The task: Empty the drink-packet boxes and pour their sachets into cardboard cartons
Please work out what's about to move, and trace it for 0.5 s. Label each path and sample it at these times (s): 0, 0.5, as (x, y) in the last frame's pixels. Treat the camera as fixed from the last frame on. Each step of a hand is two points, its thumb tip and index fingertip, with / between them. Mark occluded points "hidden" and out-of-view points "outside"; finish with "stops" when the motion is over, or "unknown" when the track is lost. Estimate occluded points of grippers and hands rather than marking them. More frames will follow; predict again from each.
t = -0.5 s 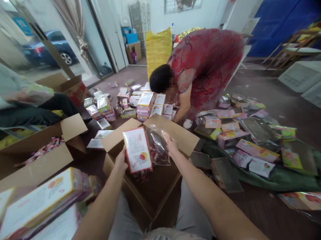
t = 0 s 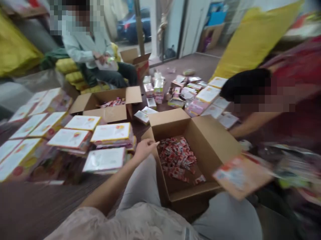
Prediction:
left hand: (156, 143)/(154, 145) (110, 168)/(115, 148)

